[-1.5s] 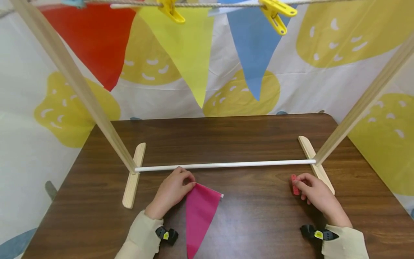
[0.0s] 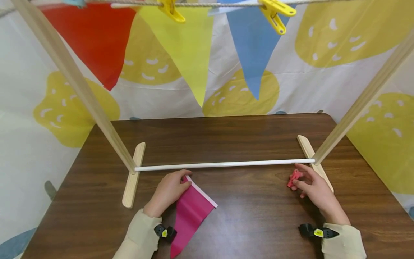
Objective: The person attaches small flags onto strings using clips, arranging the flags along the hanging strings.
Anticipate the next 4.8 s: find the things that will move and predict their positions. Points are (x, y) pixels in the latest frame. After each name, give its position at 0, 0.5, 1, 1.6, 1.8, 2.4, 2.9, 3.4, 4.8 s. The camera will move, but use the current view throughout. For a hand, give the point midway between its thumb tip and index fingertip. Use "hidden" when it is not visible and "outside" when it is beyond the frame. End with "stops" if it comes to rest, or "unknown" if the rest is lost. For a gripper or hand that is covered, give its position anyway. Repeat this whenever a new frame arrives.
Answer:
pink triangular flag: (191, 213) (190, 213) (194, 213) (209, 209) (210, 208) (211, 208) stops
red clothespin: (294, 179) (289, 177) (288, 178) (286, 177) (285, 178) (282, 184) stops
right hand: (290, 170) (288, 173) (289, 173) (287, 175) (286, 175) (280, 183) (284, 181) (283, 177) (287, 181)

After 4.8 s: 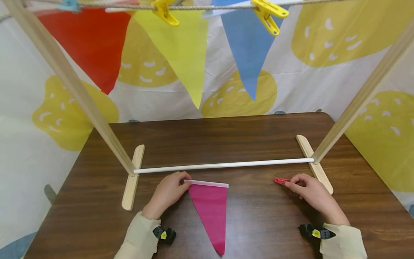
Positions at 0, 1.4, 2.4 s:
red clothespin: (283, 181) (286, 170) (290, 166)
right hand: (286, 181) (288, 172) (291, 169)

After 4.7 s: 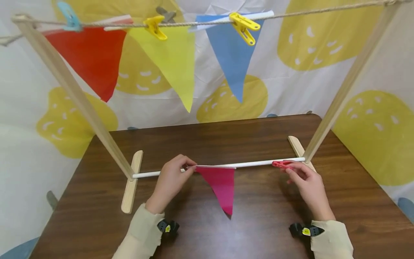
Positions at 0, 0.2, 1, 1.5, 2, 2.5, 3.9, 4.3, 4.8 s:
pink triangular flag: (221, 183) (223, 182) (234, 166) (243, 155) (249, 148) (254, 139) (281, 95) (293, 77) (302, 62)
red clothespin: (282, 165) (283, 164) (295, 152) (298, 142) (306, 131) (317, 116) (337, 73) (340, 61) (344, 44)
left hand: (200, 164) (203, 161) (211, 151) (217, 138) (225, 129) (233, 117) (259, 72) (263, 57) (269, 43)
right hand: (284, 166) (285, 165) (297, 155) (301, 147) (308, 137) (320, 121) (342, 84) (345, 73) (347, 55)

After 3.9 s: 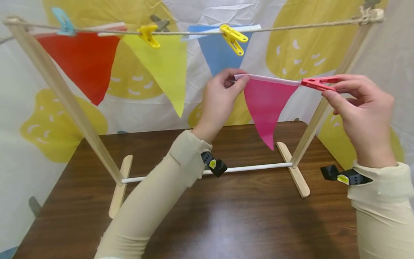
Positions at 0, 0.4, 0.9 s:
pink triangular flag: (268, 102) (279, 85) (287, 72)
red clothespin: (318, 83) (320, 73) (324, 58)
left hand: (248, 80) (251, 66) (257, 53)
right hand: (323, 93) (325, 84) (327, 68)

